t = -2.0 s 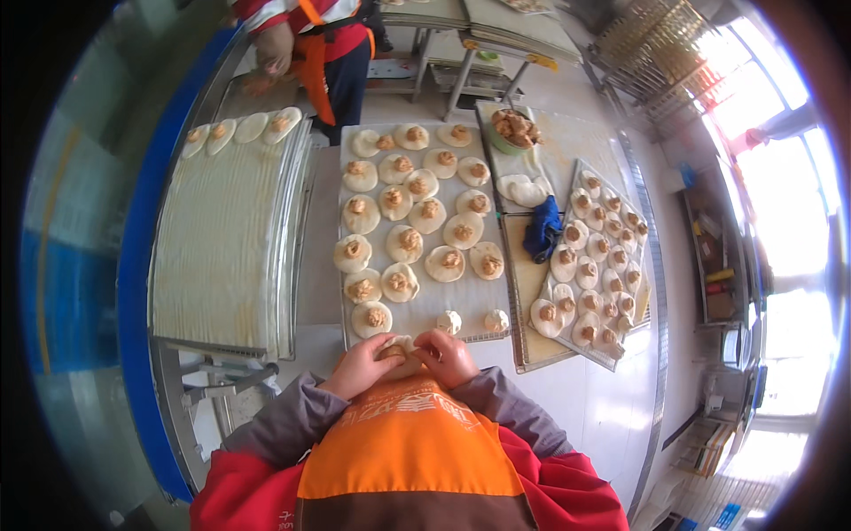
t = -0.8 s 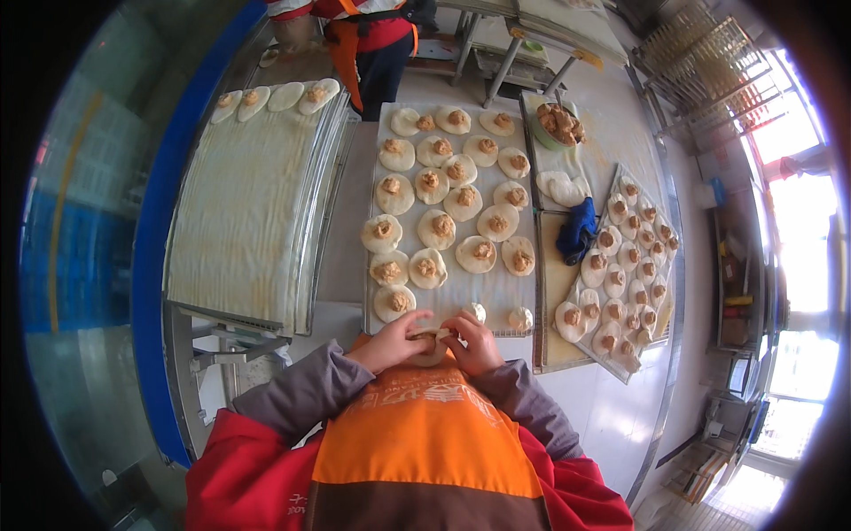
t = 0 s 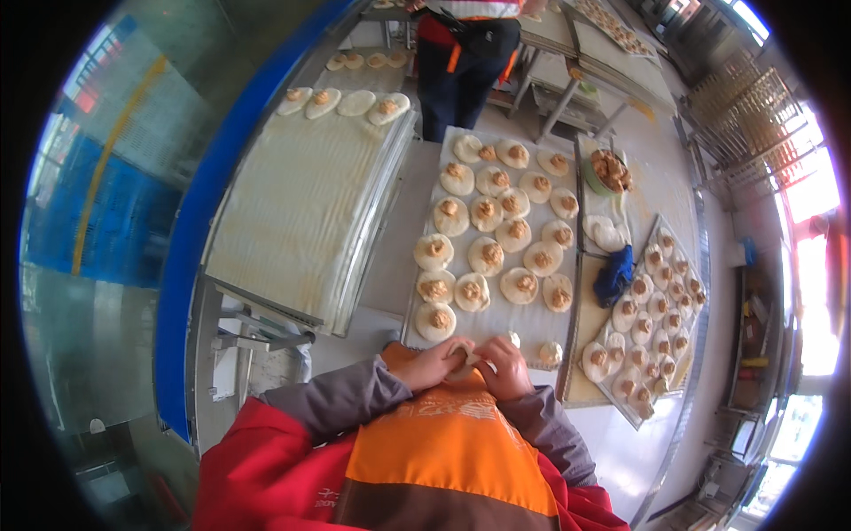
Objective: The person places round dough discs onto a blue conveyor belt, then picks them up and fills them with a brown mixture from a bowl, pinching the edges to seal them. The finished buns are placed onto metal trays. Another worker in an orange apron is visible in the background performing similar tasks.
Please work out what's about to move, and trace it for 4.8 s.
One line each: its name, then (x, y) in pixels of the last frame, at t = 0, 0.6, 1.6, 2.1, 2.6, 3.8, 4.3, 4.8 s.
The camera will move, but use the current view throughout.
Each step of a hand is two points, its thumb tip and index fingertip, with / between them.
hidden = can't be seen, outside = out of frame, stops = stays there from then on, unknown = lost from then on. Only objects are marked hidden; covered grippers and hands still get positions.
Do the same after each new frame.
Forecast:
left hand: (466, 354)/(474, 347) (463, 358)/(473, 344) (456, 327)/(466, 346) (455, 327)/(471, 346) (453, 331)/(466, 338) (461, 332)/(463, 376) (446, 345)/(461, 363) (435, 334)/(428, 326)
right hand: (478, 361)/(477, 349) (478, 359)/(478, 347) (472, 354)/(472, 345) (467, 357)/(470, 346) (470, 353)/(476, 346) (465, 374)/(465, 367) (462, 373)/(464, 369) (465, 357)/(473, 331)

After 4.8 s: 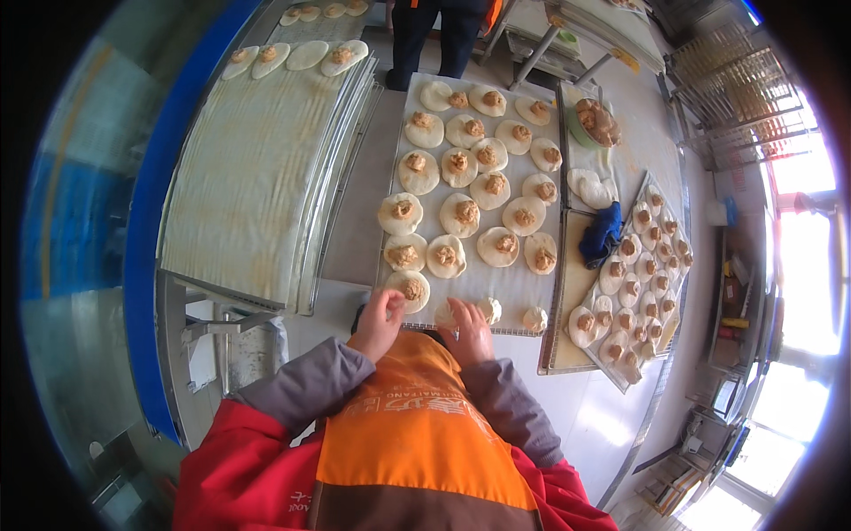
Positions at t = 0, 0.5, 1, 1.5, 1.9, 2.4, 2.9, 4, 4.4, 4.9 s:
filled dough bun: (408, 291) (413, 291) (396, 313) (418, 334) (416, 347) (423, 335) stops
left hand: (408, 305)/(400, 296) (416, 292)/(398, 277) (398, 313)/(398, 296) (422, 335)/(423, 316) (423, 342)/(431, 333) (427, 338)/(436, 320) (416, 333)/(426, 318) (421, 314)/(437, 311) (423, 303)/(433, 325) (416, 301)/(434, 315)
right hand: (442, 328)/(450, 300) (436, 297)/(431, 280) (412, 308)/(416, 301) (431, 326)/(431, 315) (430, 338)/(428, 325) (435, 336)/(433, 326) (436, 332)/(434, 322) (435, 326)/(435, 314) (428, 333)/(426, 319) (433, 329)/(436, 323)

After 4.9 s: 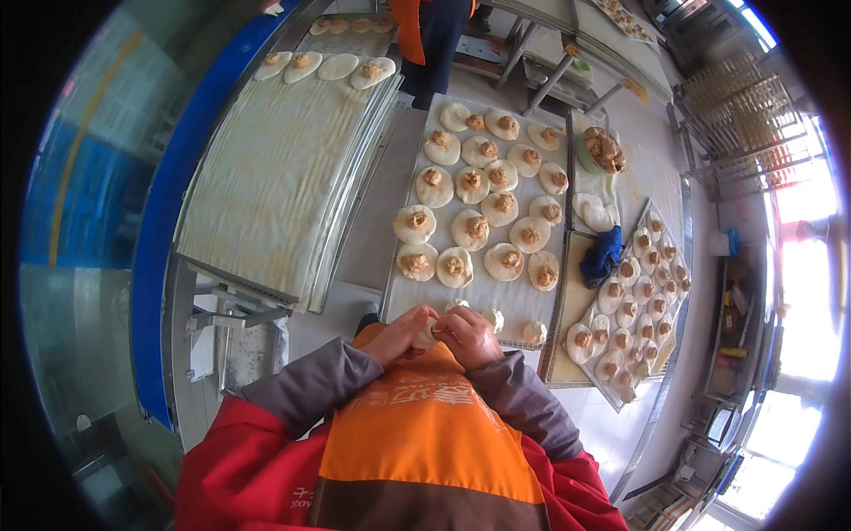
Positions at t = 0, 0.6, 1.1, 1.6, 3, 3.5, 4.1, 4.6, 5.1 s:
filled dough bun: (427, 333) (414, 335) (408, 340) (410, 337) (402, 303) stops
filled dough bun: (416, 262) (416, 262) (416, 262) (416, 262) (425, 262) (416, 274) (415, 315) (419, 319) (418, 326)
left hand: (425, 304)/(441, 320) (414, 315)/(430, 317) (415, 302)/(428, 342) (401, 315)/(422, 330) (430, 280)/(420, 263) (408, 271)/(420, 262) (420, 315)/(423, 299) (423, 322)/(425, 296) (424, 322)/(433, 308)
right hand: (439, 332)/(442, 326) (431, 331)/(432, 326) (427, 340)/(427, 332) (423, 341)/(426, 332) (441, 260)/(435, 239) (435, 275)/(433, 272) (434, 308)/(435, 300) (431, 317)/(432, 307) (428, 325)/(427, 311)

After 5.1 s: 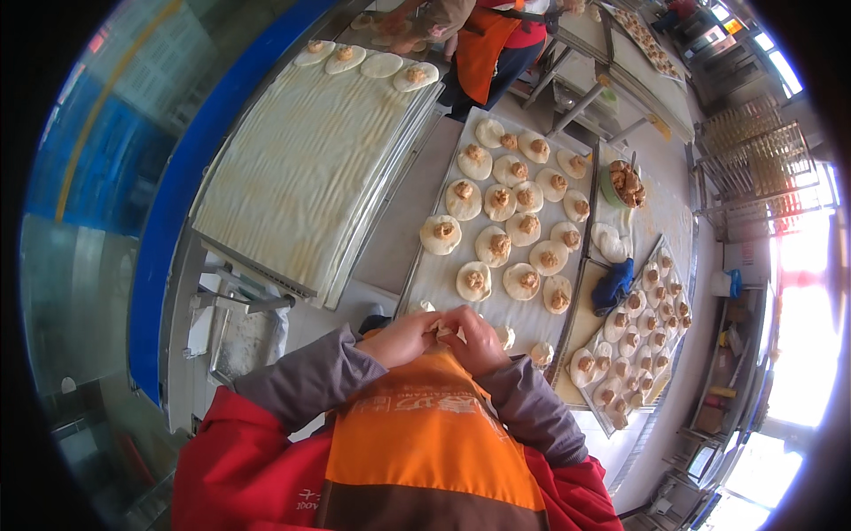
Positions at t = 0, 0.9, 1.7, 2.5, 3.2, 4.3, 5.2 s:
filled dough bun: (437, 335) (442, 330) (438, 330) (425, 336) (421, 336) (436, 283) hidden
left hand: (440, 331)/(450, 318) (442, 331)/(456, 324) (433, 307)/(447, 313) (431, 296)/(445, 327) (419, 302)/(435, 332) (426, 252)/(428, 250) (177, 208)/(168, 207)
right hand: (445, 335)/(446, 321) (449, 336)/(448, 323) (446, 326)/(446, 316) (440, 336)/(439, 328) (438, 336)/(438, 329) (429, 302)/(436, 270) (329, 158)/(329, 155)

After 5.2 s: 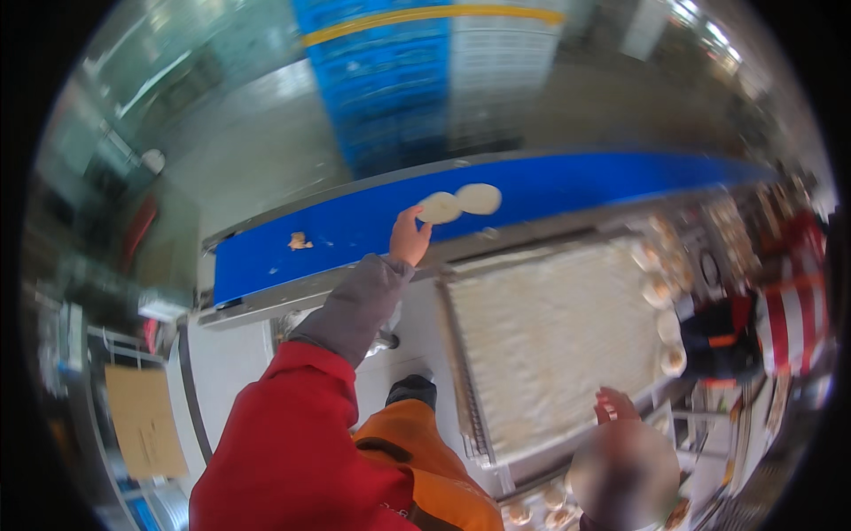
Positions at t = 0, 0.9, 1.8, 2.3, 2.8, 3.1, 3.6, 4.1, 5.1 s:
filled dough bun: (556, 515) (556, 515) (556, 515) (556, 515) (556, 515) (556, 515) (555, 516) (541, 512) (524, 520)
round dough disc: (439, 208) (355, 236) (517, 263) (616, 258) stops
round dough disc: (479, 199) (385, 233) (510, 396) (489, 515) outside outside stops
lump of brown filling: (299, 242) hidden (521, 258) (620, 259) stops
left hand: (429, 224)/(421, 209) (356, 244)/(357, 223) (502, 277)/(516, 245) (604, 258)/(616, 255) (575, 219)/(586, 210) (533, 292)/(541, 285) (546, 512)/(561, 500) (538, 511)/(550, 506) (528, 526)/(535, 515)
right hand: (602, 403)/(600, 393) (388, 240)/(394, 233) (502, 399)/(515, 384) (487, 516)/(496, 514) outside outside (551, 529)/(557, 522) (537, 513)/(541, 513) (533, 524)/(541, 516)

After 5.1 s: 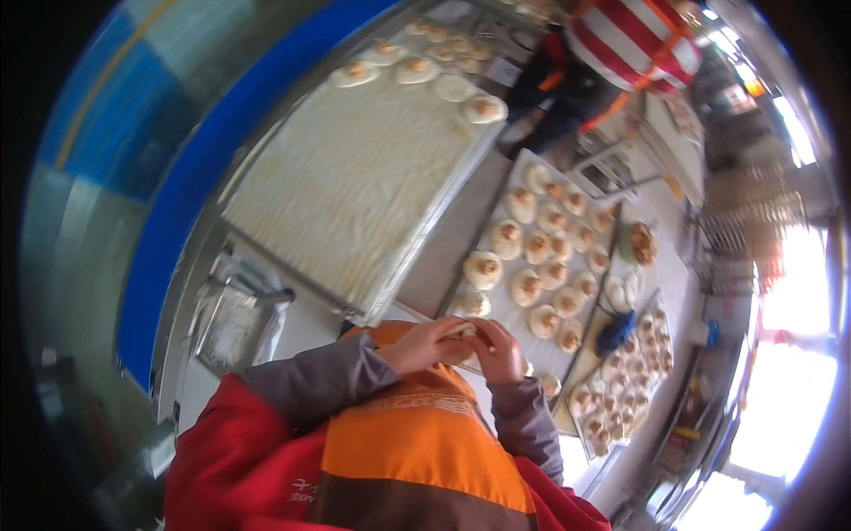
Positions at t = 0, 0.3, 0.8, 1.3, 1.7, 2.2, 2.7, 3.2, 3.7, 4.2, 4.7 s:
filled dough bun: (457, 341) (459, 341) (445, 329) (447, 340) (446, 346) (450, 342) (453, 339) (455, 343) (451, 344) (443, 347) (445, 353)
left hand: (466, 344)/(469, 329) (465, 341)/(469, 332) (451, 330)/(454, 315) (449, 337)/(460, 327) (449, 343)/(460, 334) (452, 339)/(465, 326) (449, 310)/(464, 324) (457, 317)/(465, 321) (451, 313)/(465, 330) (451, 329)/(455, 325) (454, 319)/(458, 348)
right hand: (472, 338)/(472, 325) (469, 337)/(466, 327) (458, 328)/(458, 323) (456, 341)/(453, 329) (460, 348)/(457, 337) (463, 345)/(461, 334) (463, 340)/(463, 329) (465, 342)/(468, 334) (463, 343)/(466, 337) (458, 350)/(457, 342) (460, 354)/(463, 347)

